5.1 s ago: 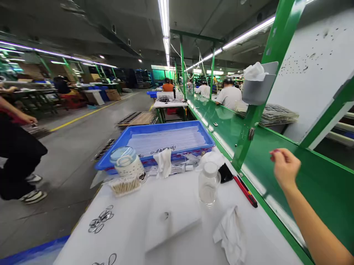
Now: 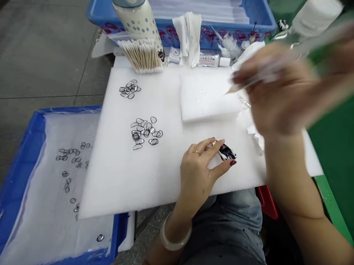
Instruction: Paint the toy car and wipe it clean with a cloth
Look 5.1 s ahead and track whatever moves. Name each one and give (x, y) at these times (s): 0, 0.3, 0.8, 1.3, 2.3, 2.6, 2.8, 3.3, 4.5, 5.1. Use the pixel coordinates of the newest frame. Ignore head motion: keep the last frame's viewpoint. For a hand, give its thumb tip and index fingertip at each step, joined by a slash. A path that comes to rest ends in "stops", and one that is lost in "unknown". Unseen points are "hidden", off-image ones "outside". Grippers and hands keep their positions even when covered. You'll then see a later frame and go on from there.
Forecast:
black and white toy car: (226, 152) (224, 155) (223, 155) (224, 156) (224, 156) (225, 156) (226, 157) (225, 157) (224, 158) (223, 161)
clear plastic syringe: (277, 65) (240, 105) stops
black tweezers with yellow band: hidden hidden hidden hidden outside (332, 128) (298, 155) (289, 156) (265, 127) (243, 134)
crumpled white wiping cloth: (256, 137) (256, 137) (256, 137) (256, 137) (256, 137) (256, 137) (256, 137) (256, 137) (256, 137) (266, 135)
left hand: (231, 160)/(223, 143) (226, 166)/(223, 146) (225, 164)/(222, 147) (224, 164)/(222, 146) (229, 164)/(224, 146) (232, 166)/(224, 147) (233, 166)/(223, 147) (232, 166)/(223, 147) (230, 165)/(222, 148) (221, 169)/(227, 153)
right hand: (276, 51)/(229, 87) outside/(317, 77) (297, 120)/(299, 120) (301, 118)/(298, 121) (351, 105)/outside unknown

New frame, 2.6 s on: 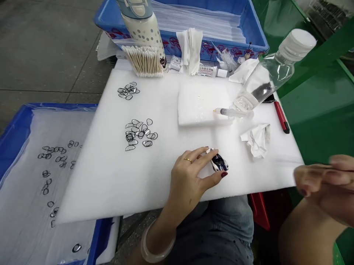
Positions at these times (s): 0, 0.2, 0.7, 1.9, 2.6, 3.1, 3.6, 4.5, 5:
black tweezers with yellow band: (316, 138) (285, 162) (277, 163) (257, 135) (236, 139) stops
crumpled white wiping cloth: (257, 139) (257, 139) (257, 139) (257, 139) (257, 142) (273, 148) (291, 155) (322, 60) (338, 136)
clear bottle with white cap: (271, 74) (271, 74) (271, 74) (271, 74) (271, 74) (271, 74) (271, 74) (272, 92) outside
left hand: (224, 170)/(217, 152) (225, 170)/(217, 152) (224, 170)/(216, 152) (222, 170)/(216, 152) (214, 173)/(221, 158) (144, 149)/(150, 139) (142, 145)/(147, 146) unknown

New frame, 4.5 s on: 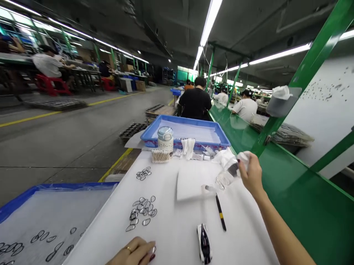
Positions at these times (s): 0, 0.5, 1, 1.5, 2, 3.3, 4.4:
crumpled white wiping cloth: (243, 160) (289, 200) (288, 203) (237, 158) (217, 218) (242, 238) (218, 238)
clear bottle with white cap: (230, 174) (292, 182) (306, 180) (227, 171) (227, 167) stops
right hand: (241, 161)/(246, 155) (301, 177)/(293, 174) (300, 176)/(291, 175) (234, 160)/(238, 151) (228, 209)/(225, 214) (236, 247)/(241, 243) (213, 241)/(215, 246)

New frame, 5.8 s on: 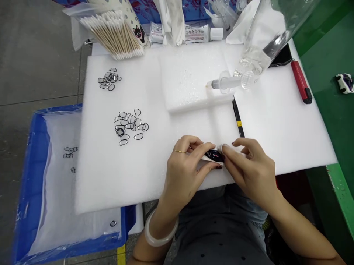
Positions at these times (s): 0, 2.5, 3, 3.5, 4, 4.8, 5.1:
black and white toy car: (214, 155) (200, 156) stops
clear plastic syringe: (230, 82) (230, 82) (199, 32) (175, 62) (177, 63) (173, 69) (172, 69)
crumpled white wiping cloth: (228, 149) (250, 143) stops
right hand: (228, 155)/(223, 149) (218, 155)/(201, 143) (198, 88)/(196, 90) (190, 76)/(194, 82) (190, 83)/(195, 88) (188, 88)/(192, 91) (189, 87)/(192, 90)

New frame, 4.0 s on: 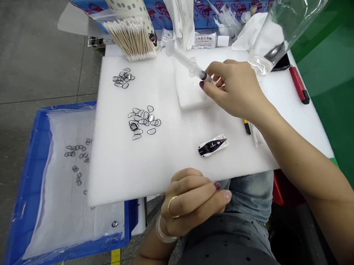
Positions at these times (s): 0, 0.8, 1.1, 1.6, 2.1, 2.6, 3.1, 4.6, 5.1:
black and white toy car: (213, 146) (213, 146) (213, 146) (216, 144) (220, 153) (230, 144) stops
clear plastic syringe: (191, 65) (188, 71) (187, 71) (218, 62) (232, 73) (342, 77) (304, 100) hidden (300, 109)
left hand: (221, 192)/(224, 196) (225, 195)/(237, 204) (226, 202)/(238, 212) (213, 158)/(220, 148) (220, 166)/(232, 145) (246, 149)/(231, 134) (245, 153)/(230, 136) stops
right hand: (204, 82)/(207, 87) (202, 86)/(205, 90) (203, 86)/(205, 89) (196, 68)/(218, 86) (204, 68)/(216, 93) unknown

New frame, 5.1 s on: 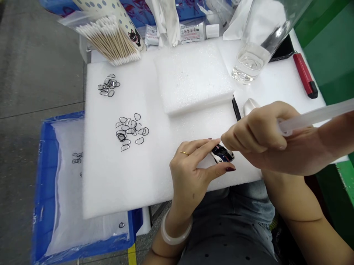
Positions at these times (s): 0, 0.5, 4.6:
black and white toy car: (221, 152) (218, 164) (317, 136)
crumpled white wiping cloth: (251, 107) (251, 107) outside
left hand: (236, 163)/(221, 147) (237, 173)/(220, 145) unknown

